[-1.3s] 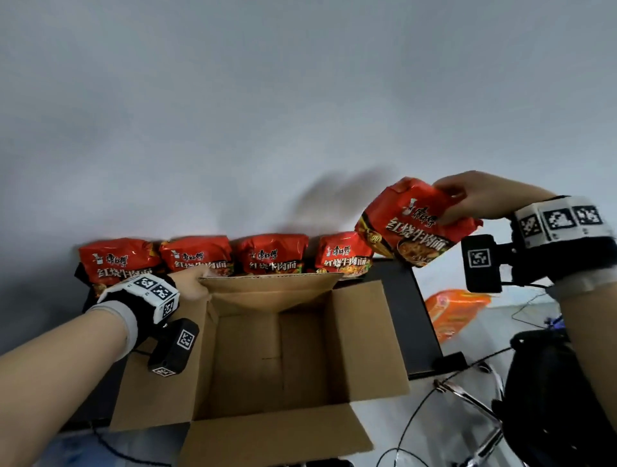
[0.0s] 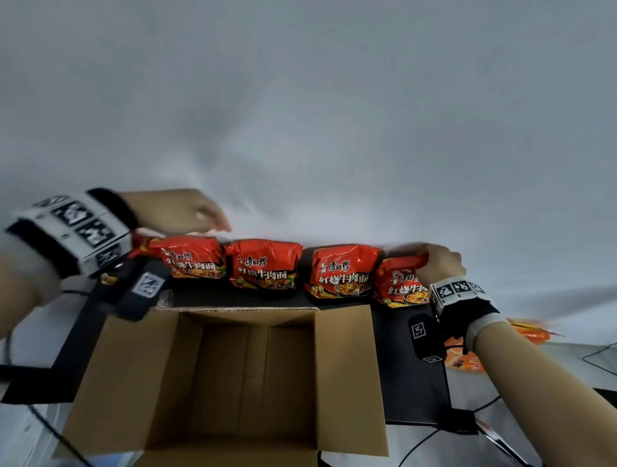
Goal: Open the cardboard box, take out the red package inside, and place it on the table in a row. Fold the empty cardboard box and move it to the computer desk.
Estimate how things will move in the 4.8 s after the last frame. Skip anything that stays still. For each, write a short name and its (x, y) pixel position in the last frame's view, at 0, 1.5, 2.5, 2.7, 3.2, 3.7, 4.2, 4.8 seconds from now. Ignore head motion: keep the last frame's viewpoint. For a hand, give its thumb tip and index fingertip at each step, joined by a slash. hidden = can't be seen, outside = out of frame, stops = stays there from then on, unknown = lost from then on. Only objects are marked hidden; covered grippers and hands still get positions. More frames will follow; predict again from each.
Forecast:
red instant noodle pack: (403, 281) (405, 279) (398, 282) (390, 284) stops
brown cardboard box: (246, 380) (246, 380) (246, 380) (246, 380) (242, 379) (246, 374) (249, 364) (246, 364)
left hand: (217, 229)/(232, 236) (313, 248)/(314, 257) (147, 253)/(154, 259) (106, 290)/(113, 287) (132, 353)/(116, 377) (165, 312)/(152, 315) (185, 286)/(181, 318) (140, 370)/(181, 352)
right hand: (424, 273)/(418, 255) (429, 276)/(446, 260) (379, 282)/(385, 287) (356, 288)/(376, 306) (291, 345)/(305, 359) (286, 307)/(318, 344) (273, 320)/(299, 351) (307, 397)/(274, 374)

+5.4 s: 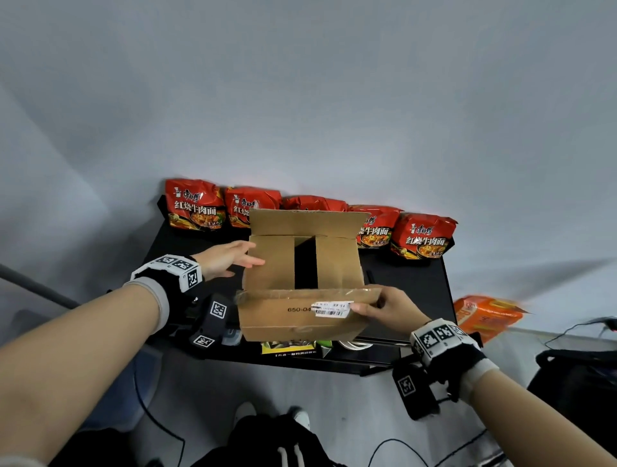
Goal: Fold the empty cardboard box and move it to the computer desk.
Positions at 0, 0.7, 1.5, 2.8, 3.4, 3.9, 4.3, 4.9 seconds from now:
brown cardboard box: (305, 277) (304, 287) (304, 286) (304, 285) (242, 323) outside outside hidden
thin black utility knife: (366, 270) (366, 270) (366, 270) (337, 250) (289, 308) outside outside hidden
left hand: (251, 243)/(258, 246) (252, 211)/(268, 235) (268, 269)/(254, 250) (266, 264)/(270, 269) (187, 340)/(181, 346) outside unknown
right hand: (351, 305)/(351, 294) (332, 283)/(363, 281) (390, 303)/(392, 313) (362, 281)/(358, 288) (298, 275)/(297, 283) (153, 444)/(157, 426) outside unknown

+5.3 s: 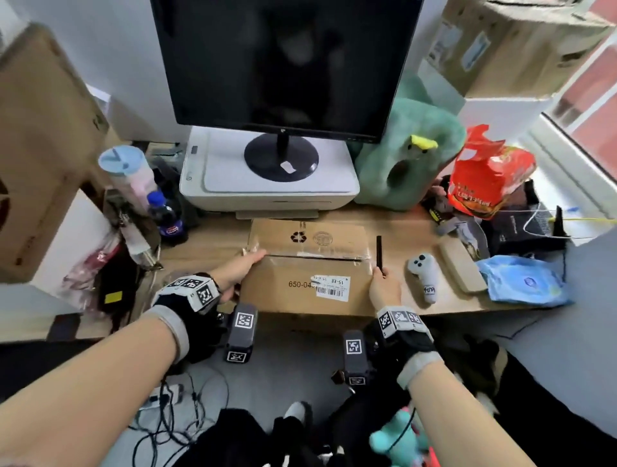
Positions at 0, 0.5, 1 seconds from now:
brown cardboard box: (308, 271) (297, 247) (294, 241)
thin black utility knife: (379, 254) (359, 229) (356, 264)
left hand: (267, 250)/(269, 265) (261, 228)/(256, 237) (256, 229)/(257, 242)
right hand: (380, 269)/(375, 271) (360, 241)/(356, 245) (355, 274)/(356, 280)

